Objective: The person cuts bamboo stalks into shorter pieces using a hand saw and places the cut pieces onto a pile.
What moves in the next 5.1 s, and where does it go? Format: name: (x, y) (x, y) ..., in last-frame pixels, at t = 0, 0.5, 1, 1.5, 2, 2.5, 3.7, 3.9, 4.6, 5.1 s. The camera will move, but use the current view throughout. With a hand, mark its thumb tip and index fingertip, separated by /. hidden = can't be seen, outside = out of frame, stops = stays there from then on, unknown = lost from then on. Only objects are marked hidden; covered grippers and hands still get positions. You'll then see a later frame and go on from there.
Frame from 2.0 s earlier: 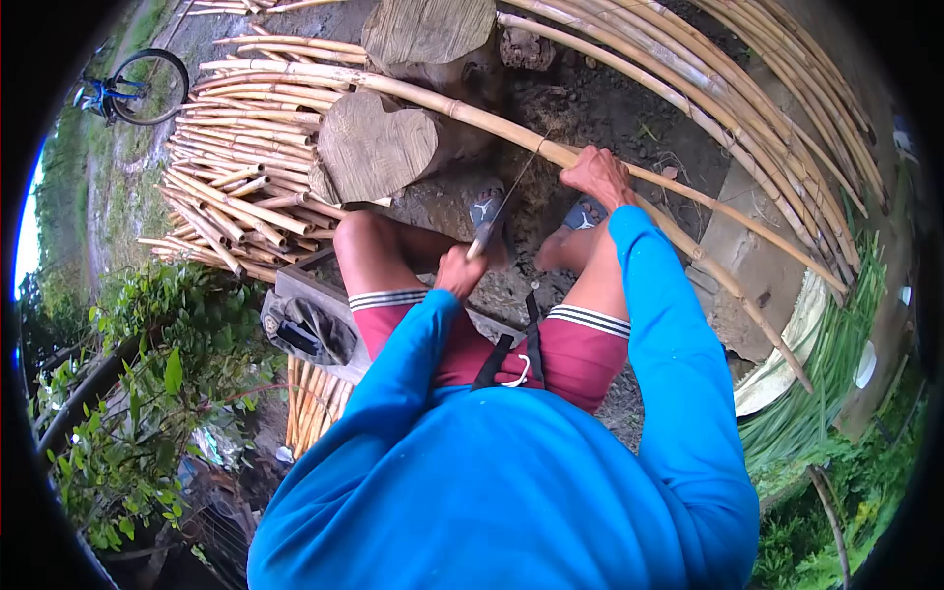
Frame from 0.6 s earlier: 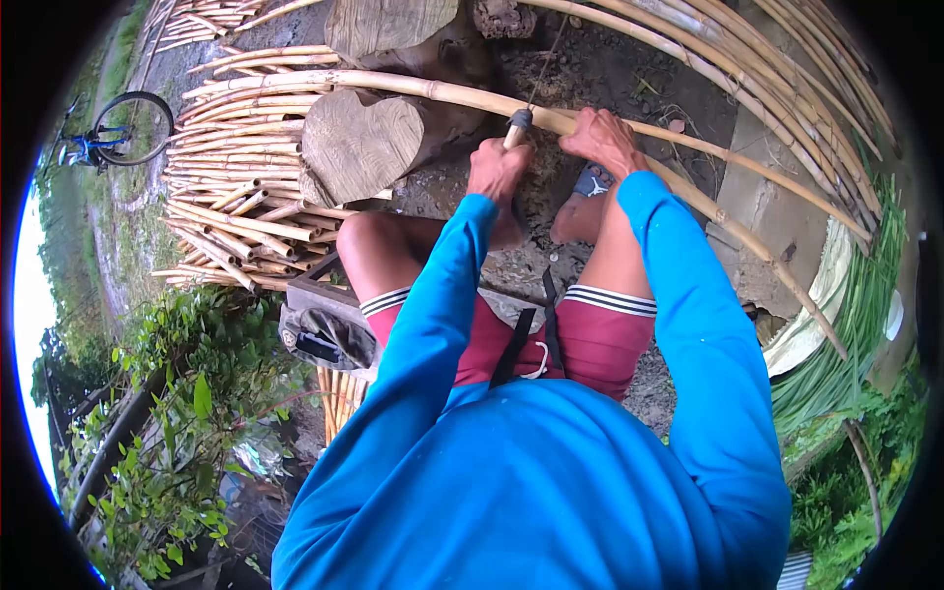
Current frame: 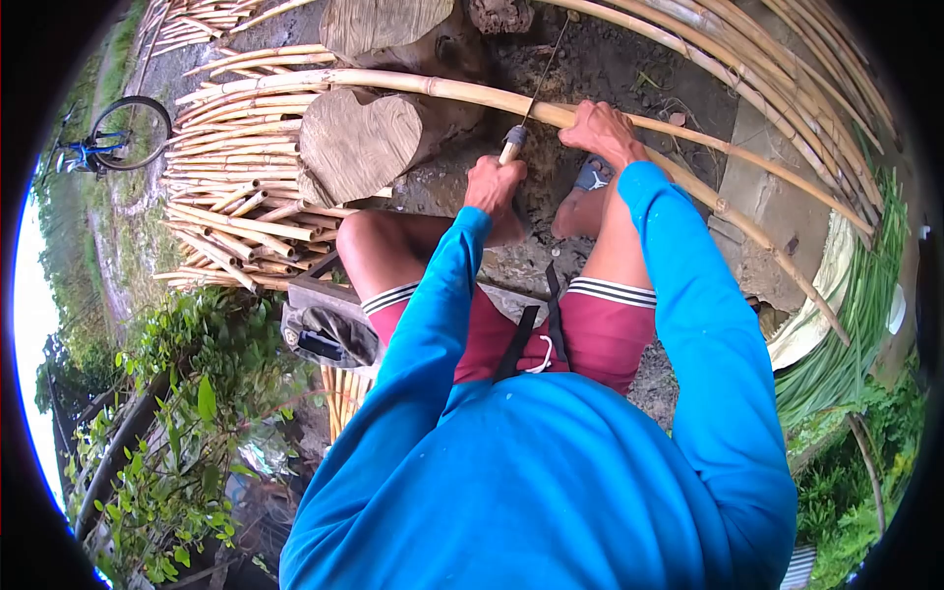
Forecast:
hand saw with wooden handle: (528, 112) (527, 116) (519, 138) (414, 167) (446, 148) (474, 158) (527, 125) stops
long bamboo stalk: (528, 108) (529, 107) (532, 106) (508, 100) (520, 92) (502, 99) (539, 111) stops
left hand: (512, 173)/(507, 182) (513, 184)/(509, 181) (514, 199)/(508, 218) (449, 234)/(443, 247) (465, 223)/(466, 233) (479, 226)/(474, 227) (521, 177)/(515, 184) stops
right hand: (573, 132)/(582, 123) (572, 132)/(582, 124) (576, 127)/(585, 122) (565, 135)/(585, 145) (577, 124)/(610, 112) (569, 146)/(602, 144) (579, 138)/(595, 128) (582, 135)/(597, 127) (578, 138)/(593, 126) (564, 143)/(587, 139)

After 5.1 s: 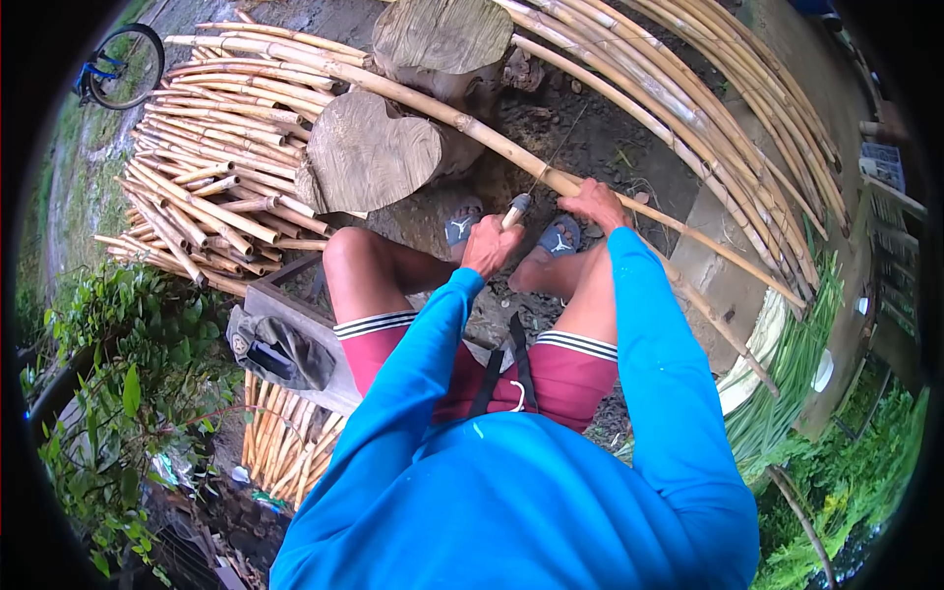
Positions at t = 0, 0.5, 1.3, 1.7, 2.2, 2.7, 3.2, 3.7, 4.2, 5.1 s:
hand saw with wooden handle: (537, 181) (532, 189) (540, 178) (539, 175) (540, 173) (549, 166) (534, 184) (506, 217) (503, 225) (509, 216)
left hand: (520, 229)/(509, 234) (513, 239)/(501, 245) (514, 240)/(506, 230) (513, 232)/(495, 227) (519, 220)/(501, 218) (537, 209)/(518, 212) (519, 257)/(506, 237) (490, 265)/(475, 262) (487, 274)/(476, 269) (494, 270)/(481, 266)

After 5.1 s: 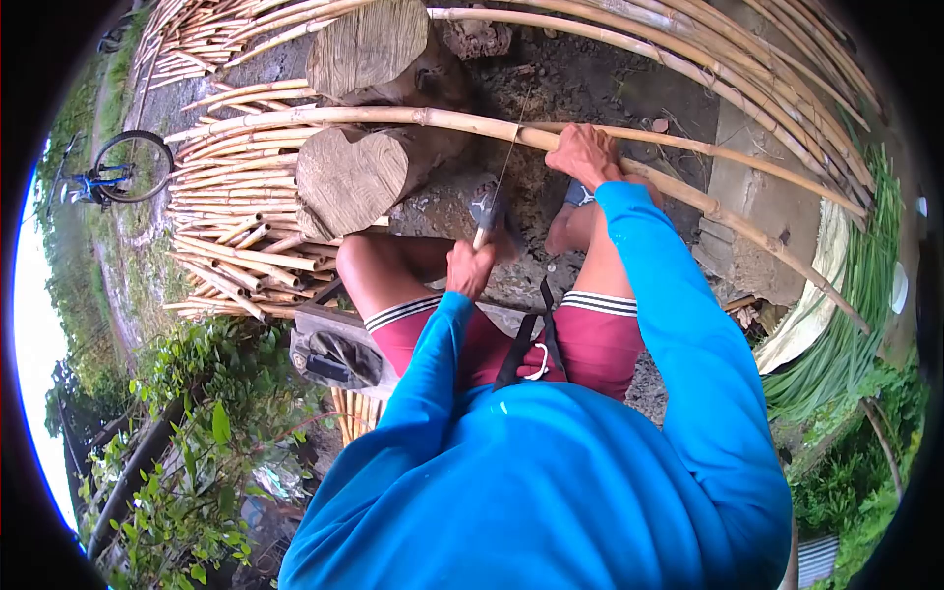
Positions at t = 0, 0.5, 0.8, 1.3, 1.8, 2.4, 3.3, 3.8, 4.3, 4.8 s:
hand saw with wooden handle: (497, 189) (508, 149) (493, 203) (502, 169) (512, 141) (501, 177) (492, 211) (495, 210) (517, 112) (509, 134)
left hand: (495, 247)/(487, 245) (506, 229)/(504, 212) (491, 258)/(483, 252) (495, 225)/(486, 225) (501, 202)/(496, 205) (502, 241)/(487, 236) (489, 258)/(487, 258) (494, 261)/(485, 272) (518, 157)/(514, 172) (506, 188)/(498, 201)

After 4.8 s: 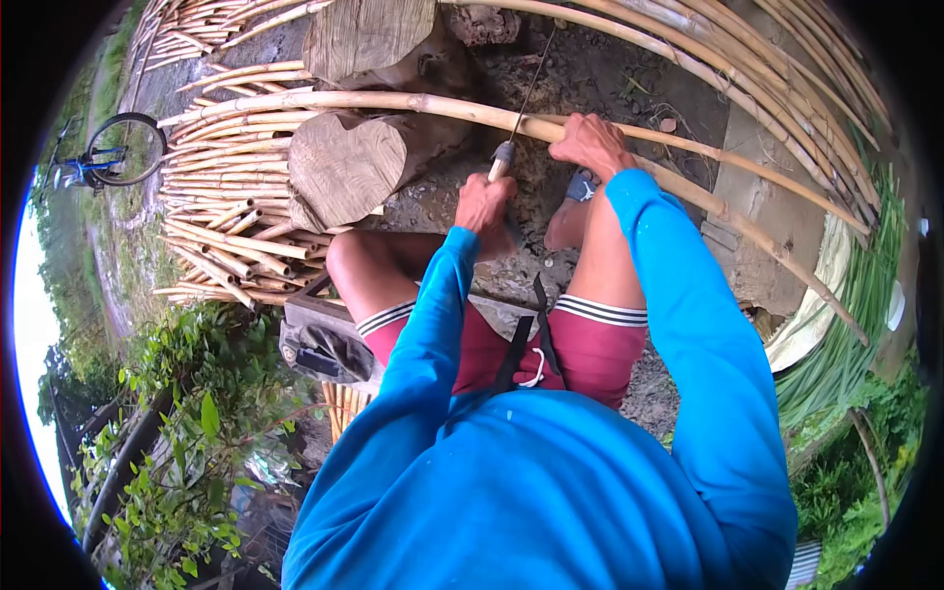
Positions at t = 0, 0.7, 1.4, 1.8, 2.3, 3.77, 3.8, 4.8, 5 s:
hand saw with wooden handle: (515, 127) (512, 134) (485, 188) (491, 185) (492, 181) (509, 128) (511, 120) (486, 206) (479, 200)
left hand: (509, 184)/(499, 196) (507, 190)/(500, 197) (480, 234)/(470, 236) (486, 237)/(473, 244) (489, 246)/(485, 249) (504, 192)/(492, 198) (507, 171)/(496, 183) (479, 268)/(474, 282) (471, 266)/(464, 280)

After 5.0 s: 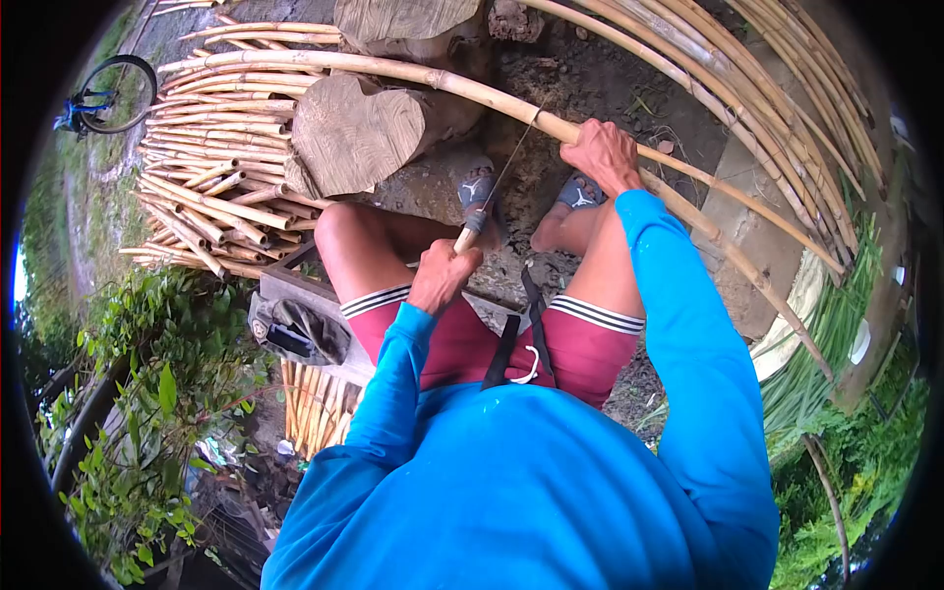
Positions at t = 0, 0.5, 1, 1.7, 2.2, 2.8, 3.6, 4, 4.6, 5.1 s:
hand saw with wooden handle: (493, 189) (503, 177) (503, 172) (515, 160) (499, 171) (523, 120) (520, 135) (514, 148) (495, 125) (388, 142)
left hand: (476, 254)/(464, 268) (486, 228)/(469, 241) (488, 232)/(474, 247) (500, 215)/(489, 215) (482, 235)/(469, 241) (509, 197)/(494, 197) (505, 193)/(490, 200) (498, 217)/(487, 219) (488, 195)/(476, 203) (421, 216)/(422, 227)
right hand: (573, 145)/(587, 141) (578, 143)/(589, 136) (574, 151)/(583, 145) (576, 148)/(587, 142) (573, 151)/(585, 144) (562, 139)/(574, 135) (561, 150)/(574, 140) (560, 156)/(573, 150) (596, 155)/(609, 144) (600, 186)/(617, 173)

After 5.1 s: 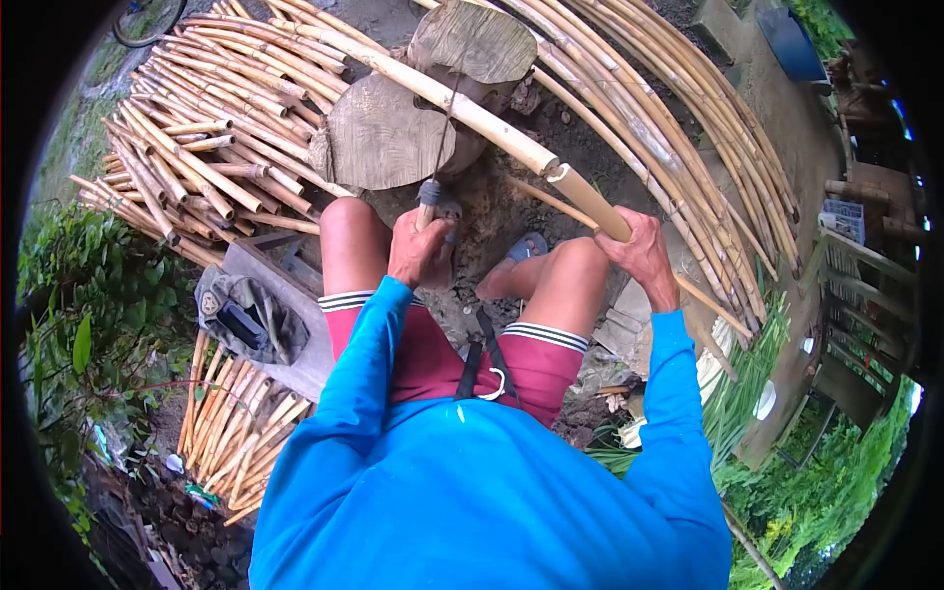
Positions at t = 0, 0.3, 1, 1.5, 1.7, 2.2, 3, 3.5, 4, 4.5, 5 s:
hand saw with wooden handle: (440, 152) (389, 150) (495, 202) (442, 250) (493, 212) (441, 271) (439, 286) (397, 306) (340, 287) (300, 266) (303, 268)
long bamboo stalk: (555, 170) (517, 183) (505, 184) (505, 189) (494, 195) (488, 228) (483, 236) (427, 271) (450, 281) (416, 312) (390, 198)
left hand: (446, 224)/(440, 235) (414, 217)/(407, 227) (457, 271)/(445, 265) (384, 323)/(372, 323) (431, 271)/(412, 273) (393, 339)/(376, 340) (396, 352)/(383, 347) (374, 381)/(365, 382) (388, 385)/(381, 388) (364, 330)/(362, 341) (360, 327)/(364, 339)
right hand: (600, 232)/(611, 226) (565, 243)/(577, 237) (556, 241)/(573, 239) (561, 246)/(580, 242) (553, 252)/(570, 248) (560, 275)/(579, 276) (643, 297)/(610, 283) (647, 301)/(633, 319) (726, 220)/(713, 246) (476, 19)/(487, 25) (324, 124)/(341, 127)

